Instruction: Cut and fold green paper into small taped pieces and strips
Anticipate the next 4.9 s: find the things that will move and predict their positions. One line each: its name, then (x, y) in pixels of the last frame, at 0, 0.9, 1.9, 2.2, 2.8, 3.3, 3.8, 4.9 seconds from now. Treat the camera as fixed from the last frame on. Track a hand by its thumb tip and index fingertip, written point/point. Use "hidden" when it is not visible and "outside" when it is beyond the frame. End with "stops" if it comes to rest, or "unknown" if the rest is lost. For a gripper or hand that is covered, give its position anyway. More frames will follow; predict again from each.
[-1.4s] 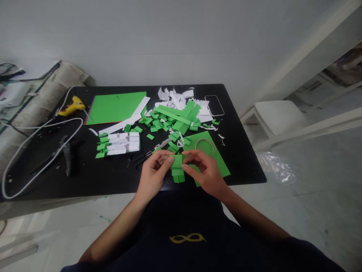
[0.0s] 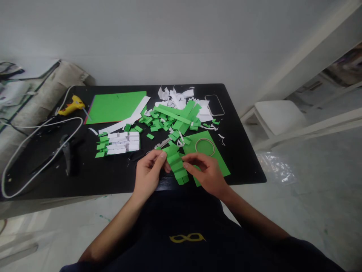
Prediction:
creased green paper strip: (176, 163) (187, 156) (180, 158) (180, 162) (181, 175) (181, 173) stops
left hand: (167, 152)/(169, 161) (176, 169)/(178, 163) (178, 160)/(175, 161) (177, 162)/(176, 164) (172, 165)/(180, 167) (173, 166)/(178, 159) (178, 164)/(179, 163) (177, 164)/(179, 163)
right hand: (183, 164)/(182, 160) (190, 152)/(194, 150) (185, 162)/(185, 157) (182, 164)/(184, 161) (187, 163)/(183, 165) (182, 166)/(182, 161) stops

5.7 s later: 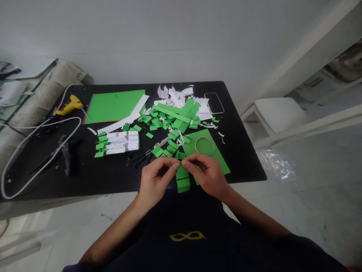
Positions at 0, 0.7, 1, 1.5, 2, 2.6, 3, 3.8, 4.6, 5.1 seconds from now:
creased green paper strip: (182, 175) (181, 173) (181, 172) (181, 171) (179, 168) (179, 172) (180, 166) (177, 166) (181, 154) (181, 156)
left hand: (177, 164)/(179, 165) (176, 162)/(176, 163) (175, 160)/(176, 162) (175, 161)/(175, 160) (171, 159)/(169, 152) (169, 157)/(166, 151) (174, 163)/(169, 153) (174, 165)/(178, 161) (177, 166)/(173, 166) (175, 162)/(167, 159)
right hand: (182, 163)/(182, 165) (187, 160)/(181, 159) (183, 168)/(179, 159) (184, 162)/(182, 155) (180, 171)/(181, 155) (179, 171)/(180, 160) (180, 168)/(181, 157) (183, 168)/(179, 162) (182, 166)/(184, 166) (183, 164)/(191, 157)

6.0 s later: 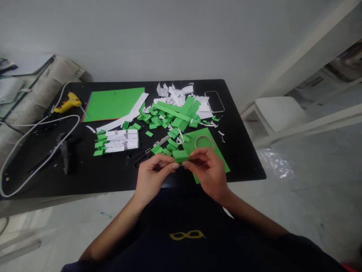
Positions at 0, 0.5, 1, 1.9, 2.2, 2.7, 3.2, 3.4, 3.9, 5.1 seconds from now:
creased green paper strip: (180, 156) (181, 157) (180, 155) (180, 154) (181, 156) (176, 158) (173, 162) (174, 165) (172, 161) (176, 158)
left hand: (177, 163)/(175, 163) (177, 162)/(175, 163) (178, 164)/(173, 164) (178, 162)/(167, 160) (176, 161)/(169, 159) (168, 152)/(166, 147) (169, 154)/(165, 152) (165, 153)/(163, 153) (166, 157)/(160, 153) (166, 157)/(164, 155)
right hand: (181, 164)/(191, 157) (181, 164)/(191, 158) (182, 162)/(190, 159) (178, 163)/(192, 157) (180, 162)/(194, 156) (177, 169)/(184, 156) (175, 171)/(178, 162) (175, 169)/(178, 163) (180, 164)/(180, 163) (187, 158)/(185, 153)

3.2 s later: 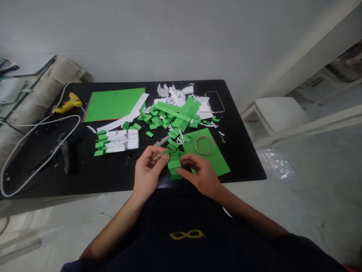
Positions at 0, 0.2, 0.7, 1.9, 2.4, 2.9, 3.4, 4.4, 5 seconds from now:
left hand: (169, 154)/(166, 152) (165, 154)/(163, 153) (167, 158)/(160, 153) (166, 157)/(164, 155) (163, 155)/(161, 154) (165, 155)/(164, 149) (169, 159)/(170, 154) (174, 166)/(174, 157) (179, 168)/(177, 158)
right hand: (175, 171)/(178, 163) (175, 169)/(178, 163) (180, 165)/(180, 163) (187, 158)/(185, 153) (190, 158)/(185, 153) (187, 158)/(186, 154) (190, 152)/(190, 142) (183, 162)/(182, 161) (184, 163)/(179, 163)

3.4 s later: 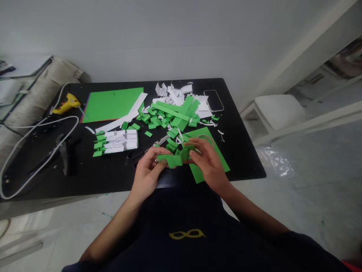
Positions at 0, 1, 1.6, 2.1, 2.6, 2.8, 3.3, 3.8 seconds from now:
creased green paper strip: (178, 159) (177, 161) (177, 162) (176, 161) (181, 158) (180, 159) (182, 165) (180, 171)
left hand: (168, 159)/(169, 154) (173, 165)/(173, 156) (178, 168)/(176, 158) (175, 162)/(171, 157) (174, 169)/(178, 154) (170, 160)/(176, 152) (176, 160)/(176, 159) (178, 162)/(171, 157)
right hand: (189, 152)/(189, 141) (183, 162)/(181, 161) (183, 163)/(178, 162) (179, 167)/(185, 153) (180, 160)/(183, 159) (181, 160)/(184, 158) (182, 168)/(179, 154) (183, 172)/(177, 169)

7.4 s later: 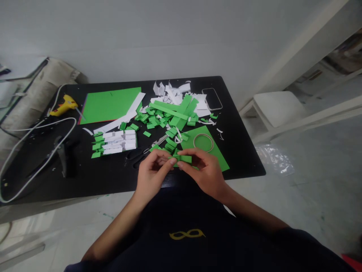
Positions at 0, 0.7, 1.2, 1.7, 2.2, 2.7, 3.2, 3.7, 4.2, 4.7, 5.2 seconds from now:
left hand: (176, 158)/(171, 160) (176, 159)/(169, 163) (175, 160)/(174, 159) (175, 161)/(176, 155) (177, 162)/(176, 156) (174, 159)/(175, 158) (175, 159)/(175, 159) (174, 159)/(175, 158) (176, 160)/(176, 161) (173, 158)/(173, 161) (174, 160)/(175, 165)
right hand: (177, 163)/(177, 155) (177, 164)/(177, 154) (178, 162)/(178, 153) (178, 162)/(179, 157) (178, 161)/(180, 157) (178, 161)/(179, 156) (178, 160)/(181, 156) (177, 161)/(182, 158) (176, 161)/(182, 161) stops

